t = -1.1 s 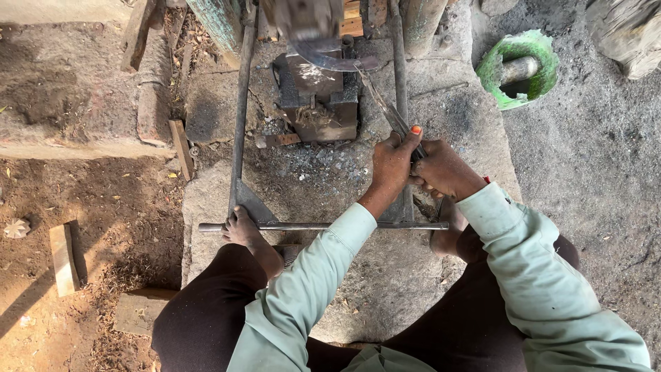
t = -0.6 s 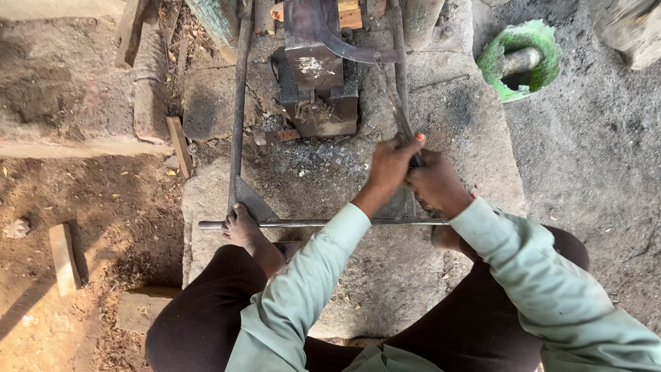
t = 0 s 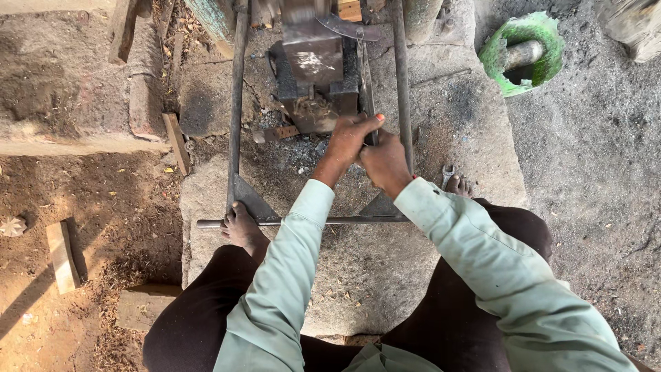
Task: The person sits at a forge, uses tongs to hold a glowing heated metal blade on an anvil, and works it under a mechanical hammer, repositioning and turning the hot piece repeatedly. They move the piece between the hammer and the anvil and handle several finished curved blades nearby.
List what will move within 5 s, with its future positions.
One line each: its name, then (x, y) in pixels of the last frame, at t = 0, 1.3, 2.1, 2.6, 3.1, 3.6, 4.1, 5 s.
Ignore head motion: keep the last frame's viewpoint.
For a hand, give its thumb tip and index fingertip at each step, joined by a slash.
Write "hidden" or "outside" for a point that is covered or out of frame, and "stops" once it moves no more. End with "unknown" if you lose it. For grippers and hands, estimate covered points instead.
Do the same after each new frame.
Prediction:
long metal tongs: (368, 95) (357, 98) (364, 106) (374, 110) (371, 104) (363, 94) (396, 123) (369, 117)
curved sickle blade: (342, 27) (310, 37) (308, 47) (309, 53) (309, 41) (306, 33) (338, 56) hidden
left hand: (380, 119)/(374, 134) (374, 119)/(373, 134) (386, 123)/(381, 143) (397, 124)/(392, 145) (390, 118)/(383, 134) (362, 113)/(367, 128) (389, 112)/(392, 126) (394, 113)/(390, 134)
right hand: (364, 149)/(363, 146) (364, 153)/(363, 152) (380, 161)/(376, 162) (394, 163)/(391, 160) (382, 152)/(379, 151) (365, 139)/(363, 137) (392, 166)/(395, 172) (388, 193)/(407, 178)

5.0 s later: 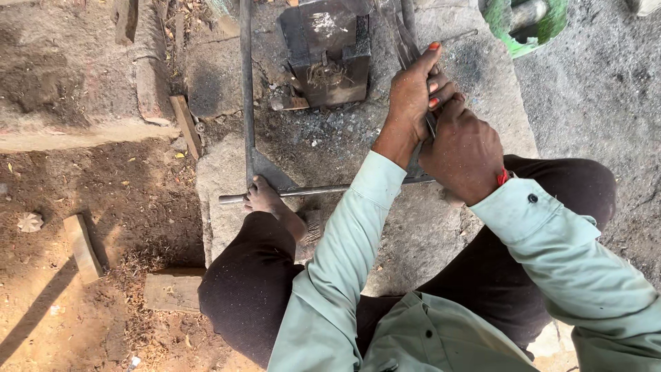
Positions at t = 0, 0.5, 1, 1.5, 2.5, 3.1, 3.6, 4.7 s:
long metal tongs: (410, 54) (408, 53) (407, 52) (408, 54) (402, 51) (418, 62) (404, 64) (426, 66)
curved sickle blade: hidden hidden hidden hidden hidden (367, 19) (375, 17) (383, 23)
left hand: (436, 47)/(432, 71) (435, 49)/(433, 71) (434, 52)/(431, 72) (436, 51)/(431, 72) (432, 47)/(429, 69) (444, 78)/(432, 98) (407, 101)/(407, 99) (451, 86)/(440, 111)
right hand: (433, 133)/(452, 115) (428, 133)/(451, 117) (424, 134)/(449, 121) (429, 136)/(448, 125) (431, 130)/(448, 119) (417, 142)/(420, 142) (387, 138)/(387, 141) (417, 151)/(424, 146)

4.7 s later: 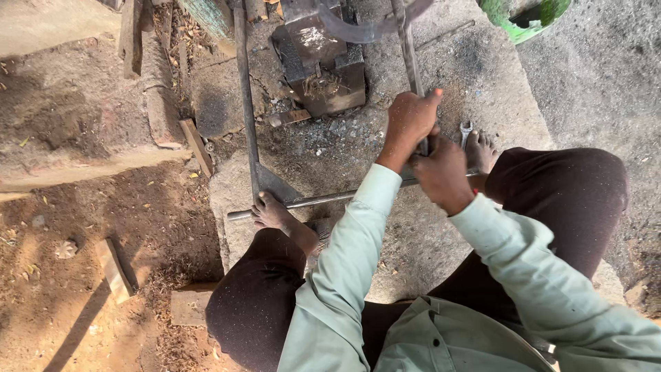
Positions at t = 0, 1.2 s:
long metal tongs: (412, 70) (380, 59)
left hand: (441, 87)/(432, 112) (412, 53)/(420, 55)
right hand: (411, 156)/(418, 150) (418, 140)/(433, 113)

